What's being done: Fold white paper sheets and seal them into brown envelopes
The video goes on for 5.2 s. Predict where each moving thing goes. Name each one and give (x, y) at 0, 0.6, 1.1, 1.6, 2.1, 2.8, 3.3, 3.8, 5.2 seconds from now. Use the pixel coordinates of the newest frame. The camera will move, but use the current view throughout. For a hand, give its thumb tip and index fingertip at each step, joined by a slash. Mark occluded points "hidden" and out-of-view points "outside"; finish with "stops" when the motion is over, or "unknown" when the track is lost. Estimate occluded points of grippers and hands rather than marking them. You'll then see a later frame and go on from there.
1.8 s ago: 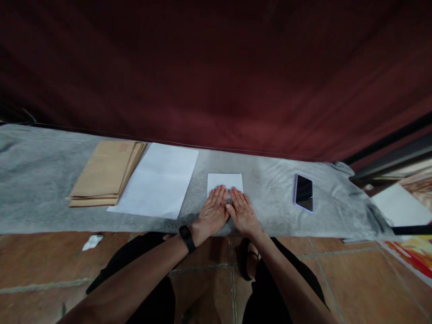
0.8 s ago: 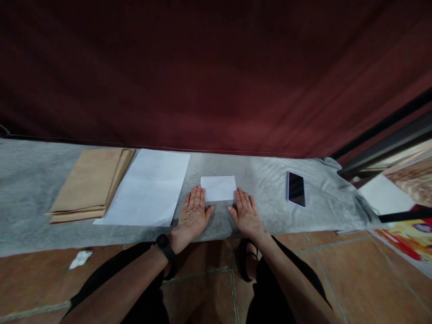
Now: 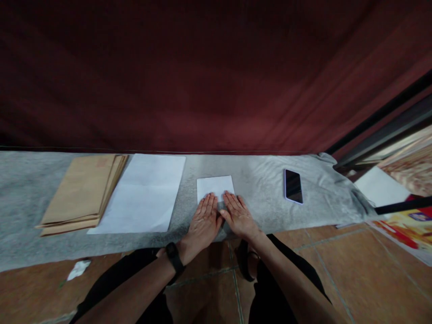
left hand: (220, 217)/(217, 198) (214, 212)/(203, 195) (218, 211)/(220, 193) (217, 206)/(212, 191) (213, 203)/(204, 188) (217, 203)/(217, 189) (215, 201)/(210, 186) (211, 197)/(202, 184) (213, 194)/(205, 181)
right hand: (221, 213)/(222, 196) (227, 211)/(230, 194) (217, 204)/(217, 191) (220, 203)/(221, 190) (225, 200)/(229, 188) (218, 199)/(219, 187) (217, 198)/(221, 186) (224, 197)/(229, 185) (222, 192)/(227, 181)

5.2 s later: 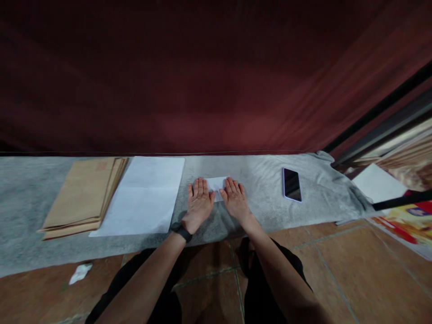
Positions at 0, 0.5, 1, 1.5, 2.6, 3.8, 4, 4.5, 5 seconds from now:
left hand: (212, 194)/(204, 182) (208, 193)/(197, 181) (219, 198)/(219, 185) (218, 199)/(220, 184) (211, 192)/(204, 180) stops
right hand: (222, 192)/(226, 181) (225, 192)/(229, 181) (220, 191)/(222, 181) (218, 191)/(219, 182) (224, 190)/(227, 179) (232, 193)/(233, 181) (232, 194)/(231, 182) (230, 194)/(225, 182) (224, 194)/(220, 183)

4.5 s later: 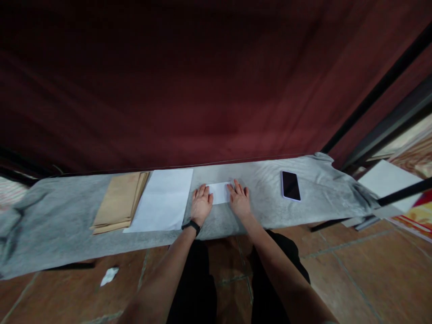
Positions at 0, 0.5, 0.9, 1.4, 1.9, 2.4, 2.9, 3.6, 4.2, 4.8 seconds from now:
left hand: (210, 195)/(208, 188) (209, 195)/(208, 188) (215, 207)/(216, 197) (220, 214)/(217, 201) (222, 216)/(220, 202) (216, 215)/(209, 201) (222, 213)/(219, 199) (214, 206)/(208, 195) (217, 202)/(215, 190) (211, 198)/(206, 188)
right hand: (232, 196)/(227, 187) (226, 196)/(222, 188) (223, 205)/(222, 196) (225, 205)/(225, 195) (226, 206)/(228, 194) (232, 206)/(235, 193) (223, 208)/(222, 196) (227, 200)/(230, 188) (222, 200)/(224, 188) (229, 194)/(232, 184)

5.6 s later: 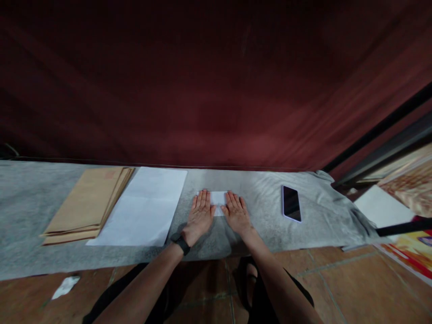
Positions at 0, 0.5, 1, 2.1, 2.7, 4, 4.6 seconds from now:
left hand: (213, 207)/(209, 194) (202, 206)/(198, 193) (202, 202)/(197, 190) unknown
right hand: (223, 208)/(226, 195) (231, 207)/(235, 194) (213, 220)/(217, 203) (232, 204)/(234, 199) (222, 211)/(223, 199) (225, 221)/(229, 204) (216, 217)/(217, 203)

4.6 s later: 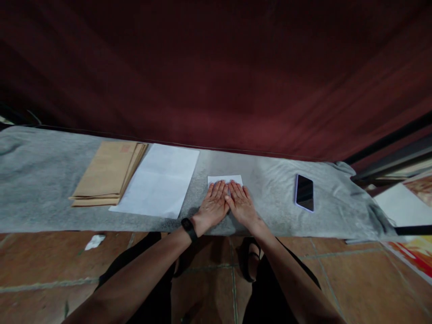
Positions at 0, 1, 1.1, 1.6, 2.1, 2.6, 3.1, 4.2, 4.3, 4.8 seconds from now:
left hand: (226, 202)/(228, 187) (214, 192)/(212, 178) (219, 193)/(217, 178) (224, 193)/(223, 179) (219, 191)/(214, 177) (217, 190)/(213, 176) (226, 209)/(223, 191) (226, 197)/(230, 183) (225, 196)/(229, 182) (223, 192)/(221, 179)
right hand: (227, 198)/(228, 185) (236, 194)/(241, 182) (234, 194)/(238, 181) (230, 193)/(232, 181) (236, 192)/(240, 180) (241, 194)/(243, 181) (232, 209)/(233, 192) (227, 195)/(228, 182) (227, 193)/(228, 181) (230, 191)/(233, 179)

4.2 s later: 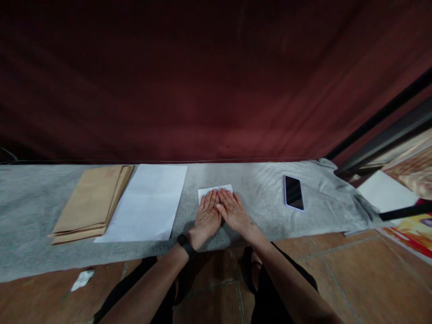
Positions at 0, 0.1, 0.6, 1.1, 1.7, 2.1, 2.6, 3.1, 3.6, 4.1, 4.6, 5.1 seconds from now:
folded white paper: (216, 199) (216, 199) (216, 199) (216, 199) (216, 199) (216, 199) (216, 199) (216, 199) (216, 199) (216, 199) (215, 194) (221, 190)
left hand: (218, 209)/(221, 194) (218, 208)/(220, 193) (215, 204)/(212, 191) (211, 204)/(206, 190) (206, 204)/(201, 190) (206, 202)/(199, 189) (221, 218)/(219, 202) (219, 218)/(219, 201) (217, 216)/(217, 200) (213, 212)/(211, 199) (206, 208)/(213, 199) (211, 193)/(204, 182)
right hand: (218, 207)/(218, 193) (218, 205)/(218, 192) (222, 202)/(223, 190) (228, 201)/(231, 189) (236, 201)/(238, 189) (237, 200)/(240, 187) (226, 210)/(224, 197) (232, 206)/(231, 193) (237, 204)/(236, 192) (236, 201)/(234, 195) (233, 193)/(232, 194) (235, 196)/(236, 191)

